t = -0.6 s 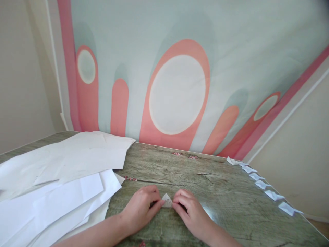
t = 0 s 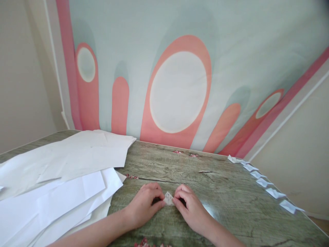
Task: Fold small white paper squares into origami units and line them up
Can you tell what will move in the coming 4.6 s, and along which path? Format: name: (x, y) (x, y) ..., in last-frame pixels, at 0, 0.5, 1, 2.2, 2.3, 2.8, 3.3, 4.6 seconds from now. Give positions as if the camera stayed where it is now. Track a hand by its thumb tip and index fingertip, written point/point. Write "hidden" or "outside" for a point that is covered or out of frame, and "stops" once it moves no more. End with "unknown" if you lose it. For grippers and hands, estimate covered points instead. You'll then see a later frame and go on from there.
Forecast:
left hand: (164, 203)/(164, 206) (163, 206)/(163, 207) (164, 199)/(163, 207) (169, 242)/(172, 204) (170, 242)/(172, 204) (178, 239)/(172, 203) (178, 242)/(171, 204) (177, 239)/(173, 202)
right hand: (175, 199)/(177, 206) (175, 200)/(175, 205) (176, 200)/(176, 205) (175, 199)/(176, 203) (175, 199)/(177, 204) (173, 199)/(179, 204) (174, 199)/(178, 198) (178, 201)/(179, 181)

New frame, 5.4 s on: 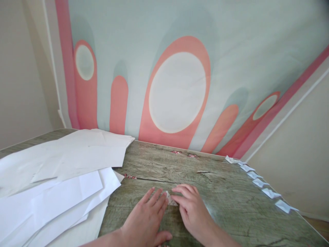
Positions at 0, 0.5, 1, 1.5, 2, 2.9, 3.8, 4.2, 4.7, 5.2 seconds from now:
left hand: (175, 237)/(170, 202) (173, 233)/(169, 202) (166, 225)/(160, 201) (163, 207)/(169, 191) (166, 205)/(171, 198) (165, 203)/(171, 191) (168, 209)/(173, 196) (167, 210)/(173, 196) (166, 209)/(173, 194) (165, 205)/(174, 193)
right hand: (181, 201)/(169, 199) (169, 209)/(167, 205) (171, 208)/(169, 206) (172, 202)/(169, 205) (170, 206)/(166, 200) (174, 203)/(170, 195) (172, 208)/(174, 205) (173, 207)/(172, 203) (175, 208)/(172, 202) (177, 206)/(173, 201)

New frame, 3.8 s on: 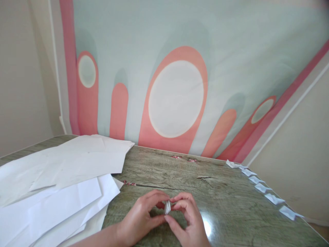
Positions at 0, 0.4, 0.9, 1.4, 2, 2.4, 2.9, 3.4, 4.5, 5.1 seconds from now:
small folded white paper with writing: (168, 207) (169, 207) (168, 207) (169, 205) (168, 209) (167, 211) (167, 210) (173, 211) (175, 221) (175, 225)
left hand: (169, 217)/(173, 203) (168, 218)/(174, 203) (167, 217)/(173, 201) (165, 213)/(174, 200) (162, 211)/(173, 201) (162, 212)/(172, 205) (163, 212)/(170, 211) (164, 215)/(169, 216) (162, 220)/(172, 217) (163, 220)/(171, 211)
right hand: (173, 216)/(174, 213) (174, 215)/(172, 211) (175, 216)/(172, 210) (178, 215)/(173, 209) (175, 211)/(169, 205) (175, 210)/(168, 206) (174, 213)/(169, 210) (179, 216)/(170, 205) (178, 217)/(174, 213) (177, 218)/(176, 218)

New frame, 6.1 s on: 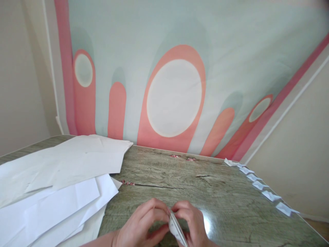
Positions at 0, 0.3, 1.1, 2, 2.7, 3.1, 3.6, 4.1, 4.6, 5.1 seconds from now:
small folded white paper with writing: (176, 228) (171, 210) (167, 209) (167, 211) stops
left hand: (164, 227)/(171, 224) (162, 217)/(171, 205) (162, 208)/(171, 203) (164, 208)/(167, 210) (160, 216)/(172, 206) (162, 218)/(168, 211) (162, 225)/(166, 214) (159, 235)/(170, 215) (162, 221)/(162, 223) (164, 212)/(162, 218)
right hand: (175, 224)/(174, 220) (175, 213)/(172, 215) (171, 205)/(169, 205) (170, 208)/(169, 208) (177, 220)/(167, 216) (171, 216)/(170, 220) (174, 210)/(167, 211) (174, 223)/(167, 217) (170, 223)/(168, 221) (171, 216)/(170, 218)

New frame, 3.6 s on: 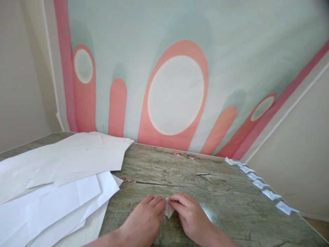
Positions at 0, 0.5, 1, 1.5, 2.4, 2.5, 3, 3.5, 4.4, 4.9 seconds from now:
left hand: (163, 222)/(167, 211) (160, 231)/(170, 213) (163, 218)/(163, 220) (165, 210)/(163, 215) (161, 205)/(159, 206) (161, 205)/(160, 206) (166, 217)/(167, 210) (169, 225)/(166, 213) (166, 224)/(167, 211) (165, 228)/(166, 214)
right hand: (175, 208)/(167, 209) (175, 220)/(168, 214) (171, 220)/(169, 218) (172, 213)/(171, 215) (173, 203)/(175, 210) (173, 203)/(176, 210) (172, 202)/(176, 208) (173, 203)/(175, 206) (170, 204)/(173, 205) (174, 199)/(175, 202)

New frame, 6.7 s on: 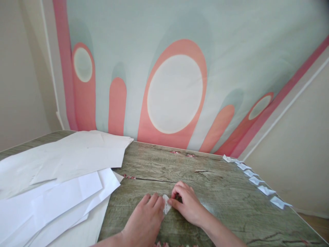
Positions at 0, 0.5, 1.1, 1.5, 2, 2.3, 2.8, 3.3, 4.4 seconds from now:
left hand: (162, 219)/(163, 211) (162, 220)/(163, 210) (161, 222)/(160, 212) (157, 226)/(158, 211) (156, 225)/(160, 207) (159, 212)/(163, 208) (158, 192)/(161, 196) (159, 201)/(162, 194) (165, 198)/(164, 200)
right hand: (169, 202)/(173, 201) (171, 201)/(174, 200) (167, 200)/(173, 200) (171, 201)/(174, 201) (170, 197)/(174, 200) (169, 199)/(171, 198) (171, 199)/(172, 198) (170, 200)/(171, 199) (168, 199)/(172, 208)

